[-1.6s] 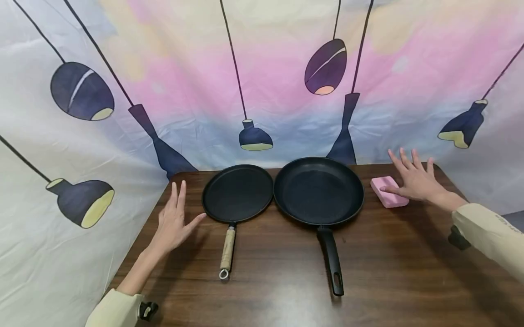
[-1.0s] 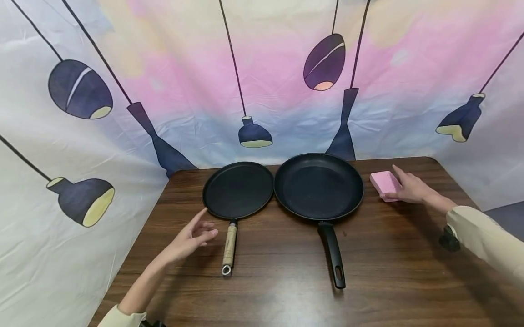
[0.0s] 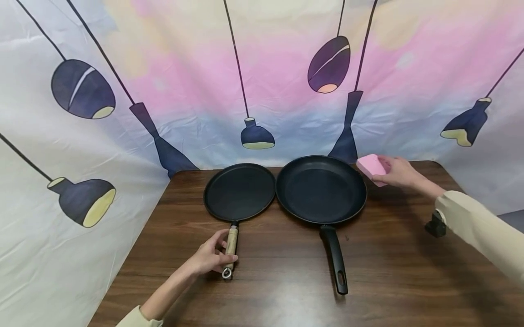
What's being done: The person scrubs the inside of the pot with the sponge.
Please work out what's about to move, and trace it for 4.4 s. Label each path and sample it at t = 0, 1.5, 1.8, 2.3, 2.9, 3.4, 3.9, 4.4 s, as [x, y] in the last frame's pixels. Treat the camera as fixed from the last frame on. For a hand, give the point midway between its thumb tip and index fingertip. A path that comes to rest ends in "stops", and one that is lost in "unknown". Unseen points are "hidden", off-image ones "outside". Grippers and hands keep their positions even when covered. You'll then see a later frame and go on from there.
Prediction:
pink sponge: [373, 169] [250, 198] [242, 203] [227, 207] [216, 192] [220, 182] [248, 172] [251, 182]
right hand: [371, 167] [247, 200] [239, 206] [221, 211] [212, 195] [216, 184] [242, 175] [249, 187]

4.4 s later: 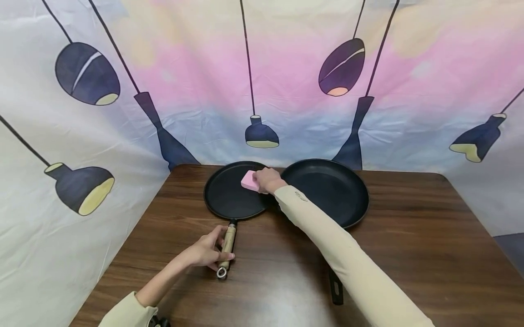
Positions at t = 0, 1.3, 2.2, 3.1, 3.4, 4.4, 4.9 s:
pink sponge: [253, 182] [223, 202] [233, 174] [253, 184] [251, 194] [221, 196] [231, 176]
right hand: [250, 186] [219, 204] [227, 175] [249, 187] [246, 198] [217, 198] [226, 176]

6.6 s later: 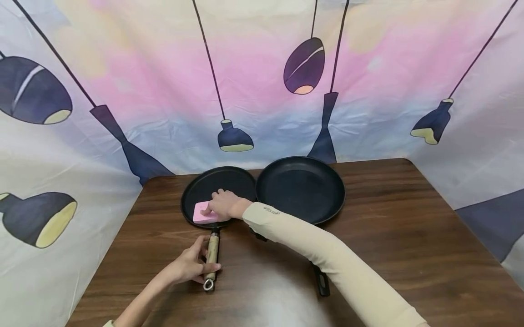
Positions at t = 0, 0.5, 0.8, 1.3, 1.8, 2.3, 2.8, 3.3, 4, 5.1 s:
pink sponge: [206, 213] [195, 197] [200, 189] [227, 178] [231, 198] [207, 212] [197, 193] [222, 176] [226, 203] [219, 207]
right hand: [201, 215] [192, 200] [196, 190] [223, 181] [226, 201] [204, 216] [191, 196] [216, 179] [224, 206] [216, 211]

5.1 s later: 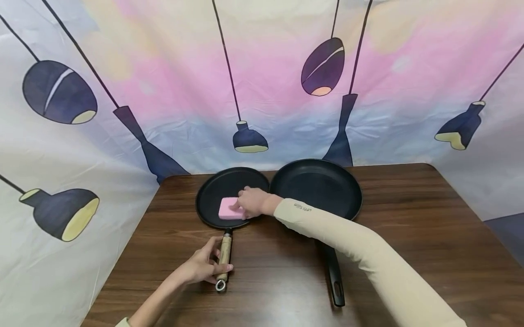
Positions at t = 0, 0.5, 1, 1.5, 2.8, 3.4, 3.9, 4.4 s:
pink sponge: [232, 208] [236, 185] [231, 198] [226, 188] [221, 183] [226, 211] [286, 171] [302, 189]
left hand: [222, 254] [222, 253] [222, 253] [223, 255] [224, 254] [223, 254] [228, 249] [299, 254]
right hand: [230, 212] [231, 189] [227, 202] [222, 191] [214, 185] [223, 214] [277, 173] [296, 192]

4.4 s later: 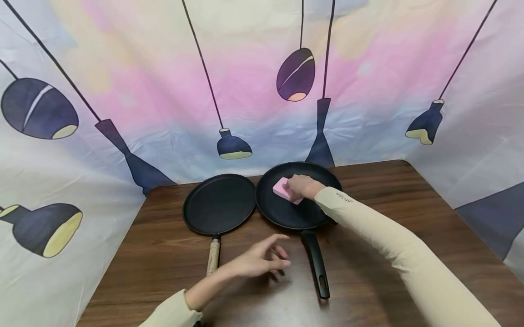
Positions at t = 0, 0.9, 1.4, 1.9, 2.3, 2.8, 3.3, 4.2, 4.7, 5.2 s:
pink sponge: [287, 191] [309, 174] [335, 196] [292, 215] [272, 193] [293, 173] [326, 193] [271, 191] [297, 172] [334, 195]
left hand: [283, 252] [319, 252] [311, 250] [310, 249] stops
right hand: [281, 194] [303, 177] [326, 203] [281, 214] [261, 192] [288, 177] [324, 196] [263, 188] [289, 171] [323, 198]

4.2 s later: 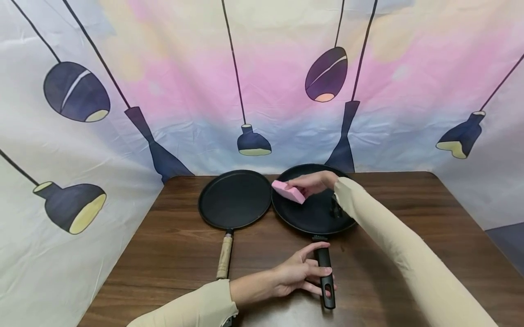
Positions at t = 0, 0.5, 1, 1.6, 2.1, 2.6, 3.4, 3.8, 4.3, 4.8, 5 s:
pink sponge: [288, 192] [317, 174] [354, 202] [297, 213] [309, 182] [333, 204] [297, 194] [299, 191] [302, 213] [297, 194] [299, 190]
right hand: [280, 187] [308, 172] [342, 203] [292, 216] [304, 186] [327, 206] [291, 197] [294, 194] [296, 217] [292, 197] [294, 192]

